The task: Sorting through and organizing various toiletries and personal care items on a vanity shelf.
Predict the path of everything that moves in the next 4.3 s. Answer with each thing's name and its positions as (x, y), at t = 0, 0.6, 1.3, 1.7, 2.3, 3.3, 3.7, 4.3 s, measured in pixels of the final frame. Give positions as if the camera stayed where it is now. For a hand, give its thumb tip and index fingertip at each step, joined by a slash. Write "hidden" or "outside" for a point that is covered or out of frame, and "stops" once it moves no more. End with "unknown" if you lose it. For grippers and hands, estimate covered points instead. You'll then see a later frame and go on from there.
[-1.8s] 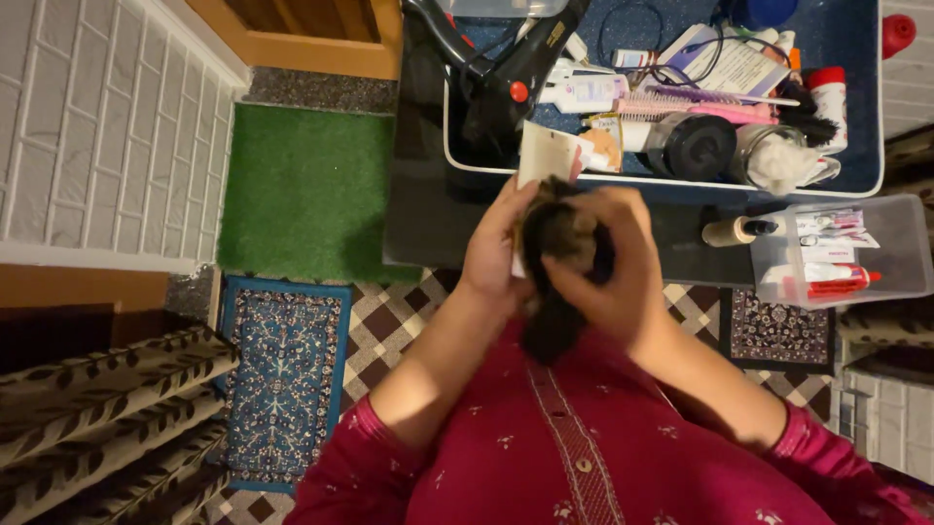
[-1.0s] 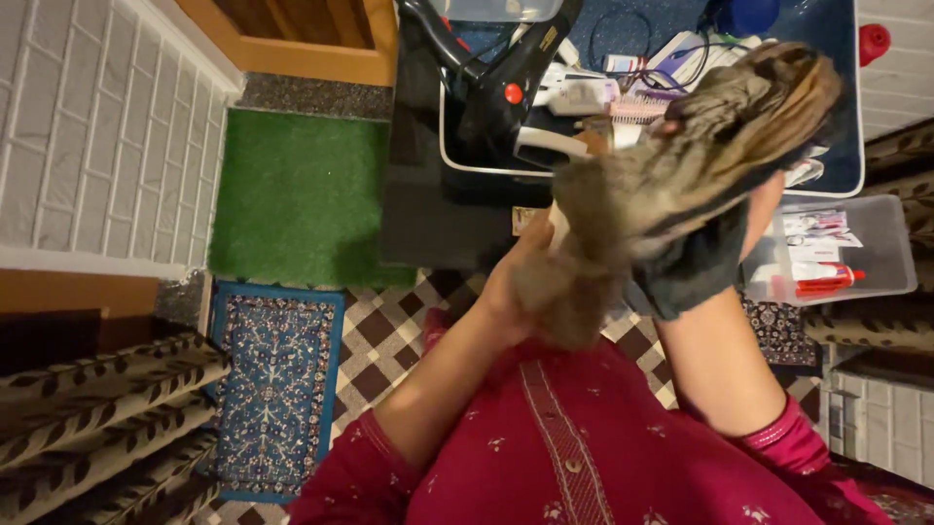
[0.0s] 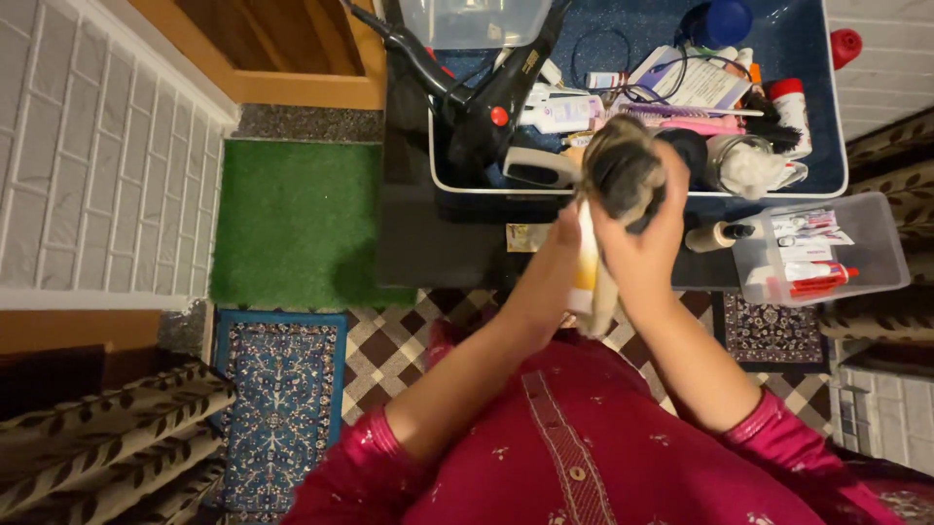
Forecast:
white and yellow cream tube: (585, 260) (572, 281) (672, 253) (879, 265) (843, 274) (791, 264) stops
beige and black cleaning cloth: (622, 178) (615, 194) outside outside outside outside (903, 259) (798, 255)
white bottle with green label: (540, 168) (540, 168) (540, 168) (540, 168) (540, 168) (540, 168) (540, 168) (579, 127)
left hand: (564, 215)/(583, 196) (578, 225)/(602, 210) (684, 246)/(688, 204) (858, 297)/(874, 236) (821, 285)/(837, 256) (703, 237)/(702, 224) (558, 187)/(556, 164) (578, 122)/(584, 103)
right hand: (589, 203)/(641, 152) (589, 216)/(637, 162) outside outside outside outside outside/(887, 223) (848, 224)/(798, 200)

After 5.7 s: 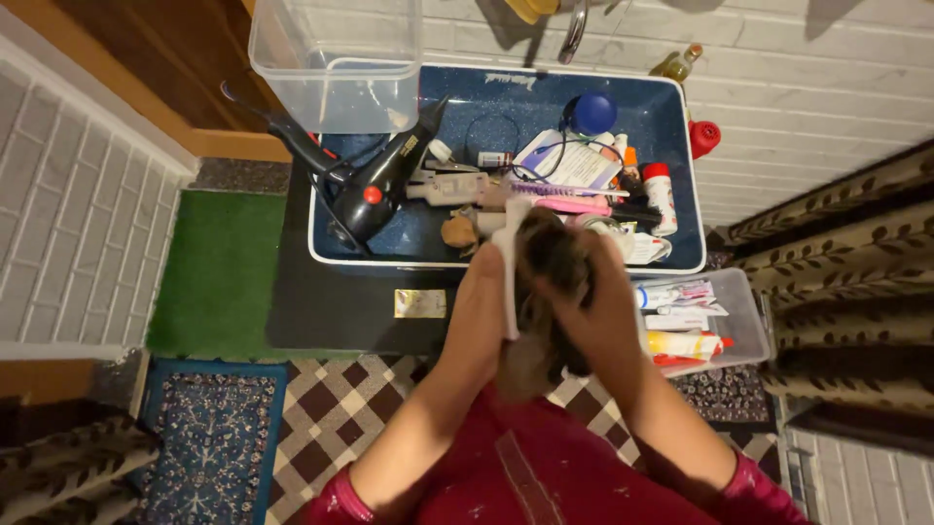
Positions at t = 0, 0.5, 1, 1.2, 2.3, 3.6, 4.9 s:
beige and black cleaning cloth: (547, 289) (579, 254) (486, 252) (406, 260) (482, 228) (511, 193) (505, 204)
white bottle with green label: (509, 270) (461, 261) (422, 245) (391, 228) (383, 280) (423, 252) (409, 259)
left hand: (485, 252)/(517, 236) (431, 238)/(447, 213) (400, 236)/(409, 193) (356, 201)/(394, 172) (312, 231)/(386, 233) (352, 234)/(368, 254) (364, 312)/(342, 242)
right hand: (540, 281)/(567, 233) (619, 246)/(575, 208) (511, 221)/(481, 196) (381, 282)/(445, 199) (389, 219)/(452, 152) (484, 224)/(555, 173) (489, 230)/(539, 177)

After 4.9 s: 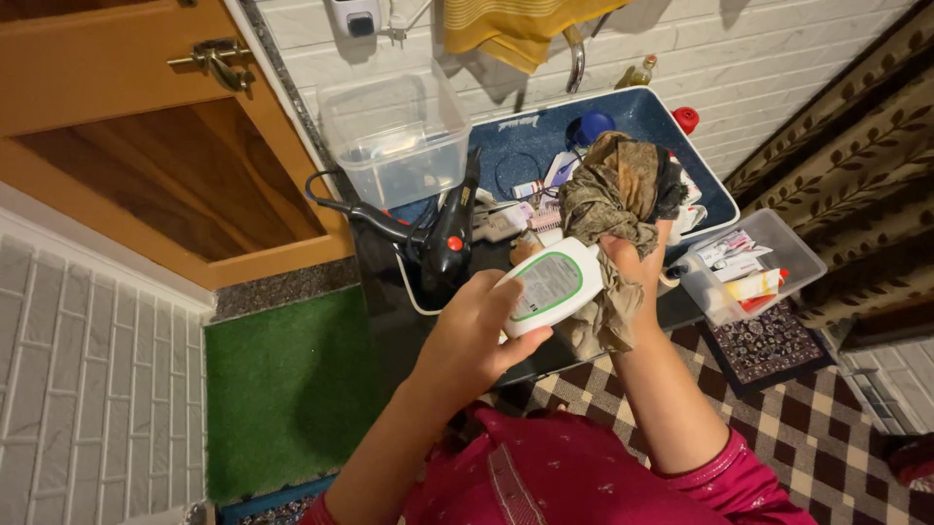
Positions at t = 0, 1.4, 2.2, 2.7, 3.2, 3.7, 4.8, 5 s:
beige and black cleaning cloth: (616, 214) (625, 217) (631, 212) (635, 240) (592, 229) (572, 233) (552, 230) (533, 225)
white bottle with green label: (549, 287) (542, 289) (553, 277) (538, 272) (544, 289) (540, 297) (533, 299) (549, 298)
left hand: (545, 338)/(521, 282) (490, 282)/(509, 297) (532, 322)/(515, 279) (508, 311)/(495, 262) (515, 322)/(516, 275) (520, 333)/(520, 276) (541, 333)/(513, 264) (550, 336)/(515, 258)
right hand: (613, 238)/(634, 185) (616, 242)/(675, 198) (627, 236)/(652, 199) (638, 231)/(622, 194) (612, 253)/(629, 180) (581, 274)/(600, 193) (569, 268)/(585, 204) (571, 270)/(566, 213)

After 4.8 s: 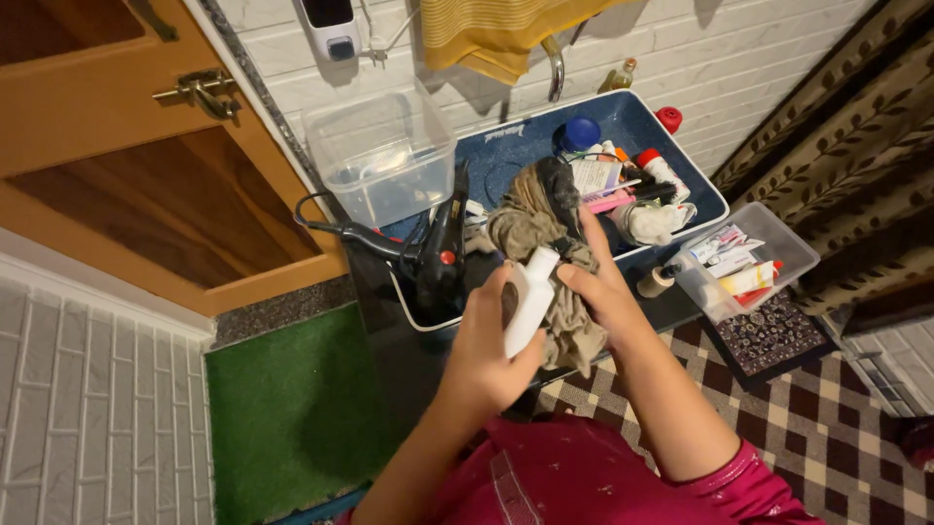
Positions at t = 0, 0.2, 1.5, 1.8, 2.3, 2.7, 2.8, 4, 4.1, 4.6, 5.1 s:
beige and black cleaning cloth: (543, 233) (524, 229) (519, 236) (529, 258) (550, 233) (588, 245) (637, 228) (620, 308) (615, 319) (637, 276) (695, 276)
white bottle with green label: (527, 303) (542, 302) (551, 305) (593, 340) (569, 328) (568, 330) (550, 329) (551, 374) (563, 383) (575, 331) (581, 355)
left hand: (537, 337)/(505, 270) (546, 339)/(506, 265) (566, 332)/(532, 277) (582, 362)/(579, 306) (563, 373)/(545, 284) (552, 371)/(553, 290) (541, 373)/(524, 278) (543, 416)/(572, 302) (549, 417)/(579, 309) (535, 352)/(574, 276) (553, 388)/(584, 293)
right hand: (562, 270)/(574, 206) (563, 272)/(555, 215) (568, 270)/(557, 223) (591, 251)/(529, 258) (607, 267)/(580, 201) (669, 220)/(613, 188) (691, 227)/(682, 173) (617, 361)/(630, 268) (611, 354)/(611, 273) (657, 243)/(654, 218) (756, 213)/(703, 184)

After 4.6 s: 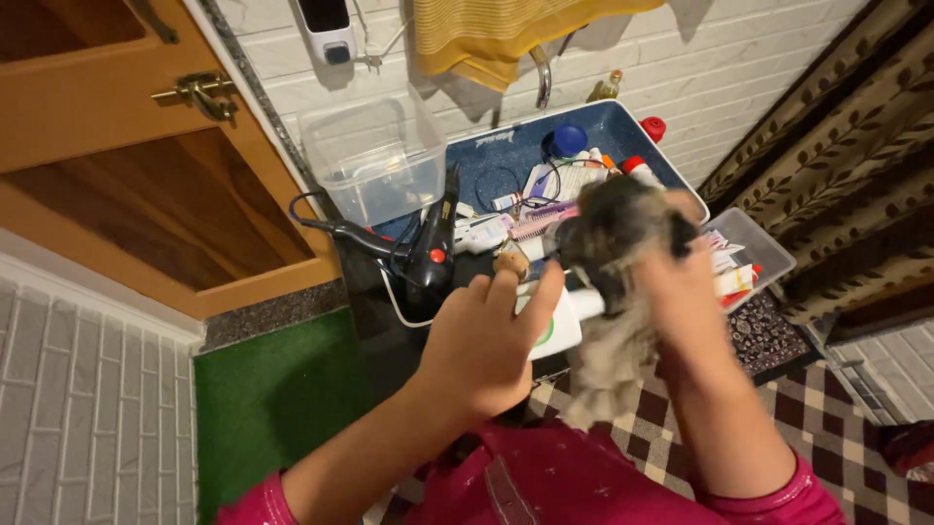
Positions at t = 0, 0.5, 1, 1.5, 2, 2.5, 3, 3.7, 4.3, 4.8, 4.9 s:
beige and black cleaning cloth: (617, 270) (672, 269) (614, 284) (571, 314) (553, 329) (554, 324) (542, 334) (562, 315) (549, 332) (557, 331) (560, 334)
white bottle with green label: (556, 321) (561, 342) (526, 317) (518, 319) (525, 334) (532, 336) (527, 321) (519, 299) (522, 307) (536, 304) (539, 302)
left hand: (519, 343)/(554, 266) (536, 375)/(562, 281) (520, 366)/(513, 267) (515, 355)/(505, 288) (522, 355)/(516, 294) (528, 350)/(529, 287) (511, 337)/(508, 318) (516, 315)/(514, 265) (514, 315)/(532, 269) (520, 321)/(526, 272) (528, 323)/(529, 270)
right hand: (635, 237)/(632, 214) (727, 208)/(678, 181) (643, 239)/(608, 223) (581, 272)/(595, 255) (559, 300)/(557, 293) (558, 290)/(558, 295) (544, 287)/(556, 309) (594, 274)/(576, 270) (557, 279)/(534, 290) (552, 291)/(540, 291) (556, 288)/(550, 275)

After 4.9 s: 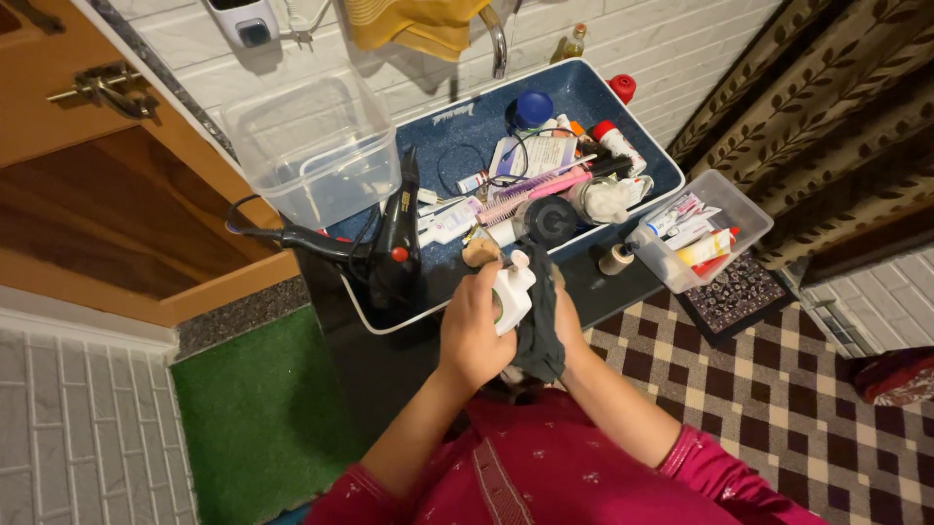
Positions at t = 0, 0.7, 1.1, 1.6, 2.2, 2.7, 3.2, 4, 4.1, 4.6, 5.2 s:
beige and black cleaning cloth: (537, 321) (530, 324) (530, 322) (539, 314) (539, 310) (529, 313) (517, 321) (558, 314) (569, 300) (544, 284) (574, 273)
white bottle with green label: (511, 296) (505, 304) (503, 302) (510, 308) (501, 325) (481, 309) (477, 318) (462, 310) (467, 307) (513, 334) (539, 365)
left hand: (502, 317)/(497, 264) (492, 317)/(507, 268) (492, 323)/(501, 270) (520, 333)/(502, 284) (514, 338)/(501, 265) (497, 324)/(481, 261) (497, 322)/(478, 269) (463, 296)/(456, 260) (459, 292)/(470, 263) (519, 287)/(522, 258) (567, 300)/(559, 277)
right hand: (531, 273)/(523, 260) (532, 277)/(518, 268) (534, 284)/(517, 277) (545, 271)/(525, 268) (555, 274)/(524, 281) (554, 271)/(526, 281) (505, 317)/(548, 282) (582, 287)/(557, 284) (587, 282)/(558, 277) (554, 269)/(547, 256) (568, 283)/(576, 249)

